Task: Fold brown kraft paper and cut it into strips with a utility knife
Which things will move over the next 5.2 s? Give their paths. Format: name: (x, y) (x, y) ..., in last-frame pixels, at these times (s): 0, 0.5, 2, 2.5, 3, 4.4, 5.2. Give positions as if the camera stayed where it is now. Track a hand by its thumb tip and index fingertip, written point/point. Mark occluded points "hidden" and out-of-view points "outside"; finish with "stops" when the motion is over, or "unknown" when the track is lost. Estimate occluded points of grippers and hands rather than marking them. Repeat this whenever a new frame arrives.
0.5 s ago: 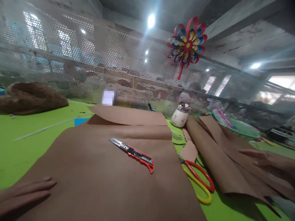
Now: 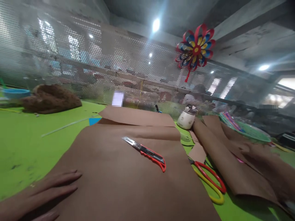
large brown kraft paper sheet: (129, 175) (129, 175) (128, 169) (136, 150) (129, 159) (126, 164) (126, 164)
red utility knife: (147, 153) (147, 153) (147, 153) (147, 153) (147, 153) (147, 153) (198, 167)

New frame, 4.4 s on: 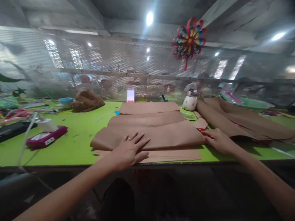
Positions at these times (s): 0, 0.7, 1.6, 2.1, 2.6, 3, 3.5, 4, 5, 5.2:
large brown kraft paper sheet: (148, 130) (148, 130) (152, 133) (147, 136) (145, 134) (144, 134) (148, 136) (148, 136) (145, 133) (145, 133)
red utility knife: (201, 130) (197, 125) (201, 128) (203, 130) stops
left hand: (148, 154)/(150, 139) (149, 154)/(151, 140) (98, 140)/(100, 136) (95, 144)/(89, 154) (94, 146)/(88, 154) (94, 146)/(88, 155) (92, 148)/(87, 156) (91, 151)/(87, 158) (93, 146)/(90, 147) (97, 146)/(98, 146)
right hand: (204, 135)/(201, 135) (193, 128)/(194, 132) unknown

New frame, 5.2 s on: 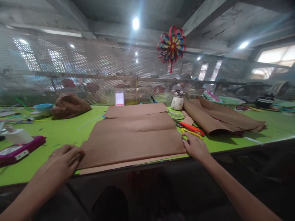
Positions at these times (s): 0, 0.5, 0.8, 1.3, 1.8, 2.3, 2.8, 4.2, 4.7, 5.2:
left hand: (82, 156)/(84, 155) (80, 160)/(92, 152) unknown
right hand: (185, 140)/(182, 136) (186, 141)/(183, 141) (186, 141)/(182, 141) (185, 141)/(183, 142) (186, 141)/(183, 142) (186, 141)/(184, 142) (140, 177)/(138, 158) (173, 166)/(171, 148) (158, 173)/(149, 159) (156, 176)/(149, 159)

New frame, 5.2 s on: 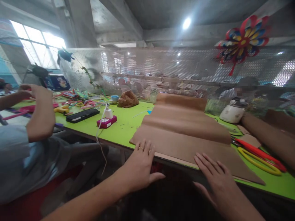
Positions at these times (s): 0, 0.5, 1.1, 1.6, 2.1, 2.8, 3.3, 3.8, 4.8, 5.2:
large brown kraft paper sheet: (180, 130) (181, 130) (180, 126) (182, 127) (182, 126) (183, 126) (182, 127) (183, 127) (187, 128) (186, 128)
red utility knife: (256, 152) (256, 152) (256, 152) (243, 139) (256, 140) outside outside outside outside outside
left hand: (165, 178)/(155, 147) (143, 164)/(138, 143) (170, 136)/(165, 138) (188, 141)/(182, 136) (193, 143)/(187, 138) (189, 138)/(188, 138) (205, 147)/(207, 150) (211, 157)/(214, 154) (223, 172)/(228, 160) unknown
right hand: (198, 179)/(194, 159) (232, 200)/(233, 171) (253, 181)/(249, 170) (242, 143)/(247, 144) (260, 146)/(254, 138) outside/(283, 181) outside/(287, 183) outside/(280, 179) outside/(289, 191) outside/(294, 194)

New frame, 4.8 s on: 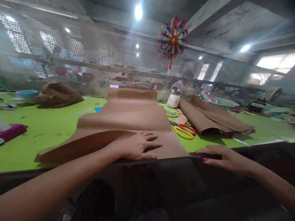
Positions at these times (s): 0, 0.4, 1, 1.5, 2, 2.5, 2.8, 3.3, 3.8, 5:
red utility knife: (206, 158) (207, 158) (207, 159) (204, 160) (201, 161) (199, 163) (194, 162) (188, 162) (182, 162) (161, 165)
right hand: (205, 162)/(196, 153) (208, 164)/(198, 154) (206, 164)/(197, 154) (203, 165)/(194, 155) (198, 166)/(190, 156) (198, 169)/(189, 159) (191, 168)/(185, 159) (184, 168)/(178, 160) (179, 168)/(174, 160) (159, 171)/(155, 161)

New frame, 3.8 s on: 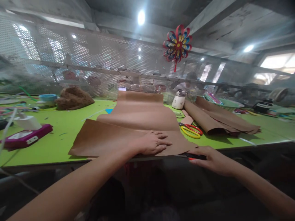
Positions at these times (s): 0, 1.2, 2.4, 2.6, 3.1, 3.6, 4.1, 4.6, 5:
red utility knife: (194, 157) (175, 158) (188, 162) (188, 162) (184, 164) (172, 163) (163, 165) (151, 168) (151, 170)
left hand: (167, 149)/(172, 144) (167, 149)/(172, 143) (159, 152)/(159, 153) (148, 154)/(153, 150) (148, 153)/(153, 149) (147, 153)/(153, 149) (147, 154)/(153, 149) (147, 155)/(153, 150) (133, 155)/(139, 149)
right hand: (191, 162)/(184, 156) (172, 164)/(167, 156) (185, 168)/(178, 160) (185, 167)/(178, 159) (181, 168)/(175, 160) (168, 168)/(163, 161) (159, 172)/(153, 163) (147, 175)/(143, 167) (147, 177)/(142, 169)

